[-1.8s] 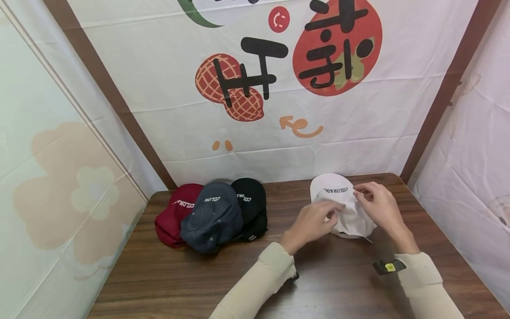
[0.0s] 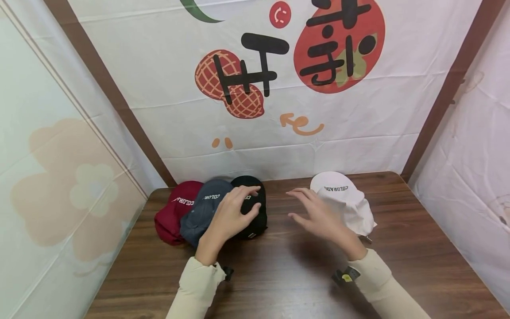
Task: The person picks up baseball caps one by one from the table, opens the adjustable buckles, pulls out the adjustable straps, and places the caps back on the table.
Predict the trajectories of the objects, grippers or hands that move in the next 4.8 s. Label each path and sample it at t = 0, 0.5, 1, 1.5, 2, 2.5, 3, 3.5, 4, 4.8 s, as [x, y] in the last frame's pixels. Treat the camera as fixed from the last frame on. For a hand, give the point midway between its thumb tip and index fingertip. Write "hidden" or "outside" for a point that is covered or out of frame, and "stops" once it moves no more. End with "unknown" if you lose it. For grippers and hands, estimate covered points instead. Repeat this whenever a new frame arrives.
blue-gray baseball cap: [209, 211] [209, 211] [209, 211] [209, 211] [209, 211] [212, 216] [212, 216] [212, 216] [214, 216] [219, 215]
left hand: [249, 196] [219, 202] [201, 213] [185, 219] [177, 228] [178, 231] [178, 232] [177, 227] [179, 218] [183, 198]
right hand: [277, 204] [257, 207] [241, 211] [229, 212] [217, 216] [217, 219] [221, 220] [222, 218] [225, 209] [232, 195]

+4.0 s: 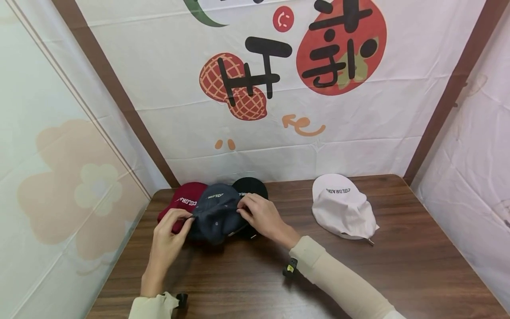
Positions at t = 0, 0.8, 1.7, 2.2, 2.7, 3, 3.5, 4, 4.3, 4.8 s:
blue-gray baseball cap: [217, 214] [222, 213] [233, 205] [245, 207] [262, 205] [270, 206] [280, 211] [287, 204] [292, 201] [292, 207]
left hand: [182, 217] [186, 197] [196, 183] [207, 181] [226, 180] [236, 181] [245, 188] [248, 203] [260, 216] [257, 212]
right hand: [228, 209] [235, 195] [251, 189] [265, 188] [283, 185] [290, 187] [295, 189] [297, 186] [300, 182] [303, 186]

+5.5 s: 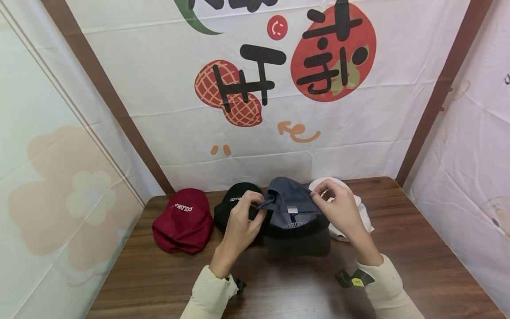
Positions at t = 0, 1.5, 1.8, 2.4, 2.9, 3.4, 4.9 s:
blue-gray baseball cap: [295, 218] [276, 235] [282, 239] [286, 243] [284, 245] [284, 245] [288, 253]
left hand: [254, 203] [250, 196] [249, 200] [250, 210] [261, 211] [274, 207] [272, 202]
right hand: [303, 194] [283, 218] [291, 214] [296, 210] [289, 204] [285, 205] [281, 209]

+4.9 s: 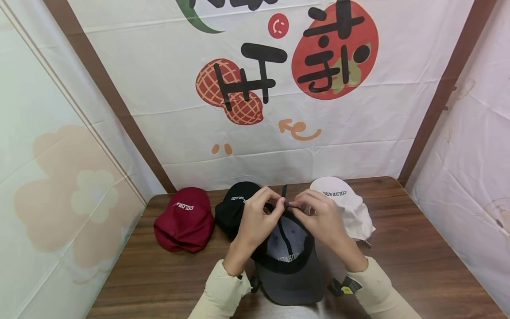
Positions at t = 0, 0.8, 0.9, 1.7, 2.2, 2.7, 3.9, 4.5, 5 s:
left hand: [273, 201] [271, 203] [271, 202] [263, 198] [262, 196] [264, 196] [274, 207] [271, 207] [269, 206]

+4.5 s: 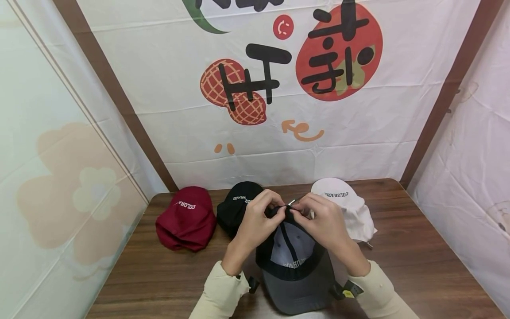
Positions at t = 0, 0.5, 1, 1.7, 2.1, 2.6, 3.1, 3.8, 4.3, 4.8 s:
right hand: [284, 210] [284, 211] [289, 208] [287, 209] [285, 207] [286, 209] [287, 208] [290, 207] [295, 205] [298, 204]

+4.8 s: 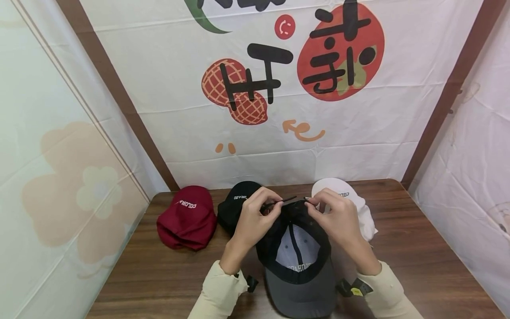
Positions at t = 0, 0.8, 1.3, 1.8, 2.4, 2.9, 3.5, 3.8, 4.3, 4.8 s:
blue-gray baseball cap: [297, 259] [298, 259] [298, 259] [298, 259] [296, 259] [291, 253] [280, 242] [275, 239] [274, 238] [279, 232]
left hand: [271, 202] [275, 209] [276, 207] [279, 205] [275, 201] [268, 195] [254, 188] [250, 186] stops
right hand: [299, 204] [299, 202] [299, 201] [298, 204] [294, 205] [292, 210] [291, 219] [291, 224] [292, 229] [297, 223]

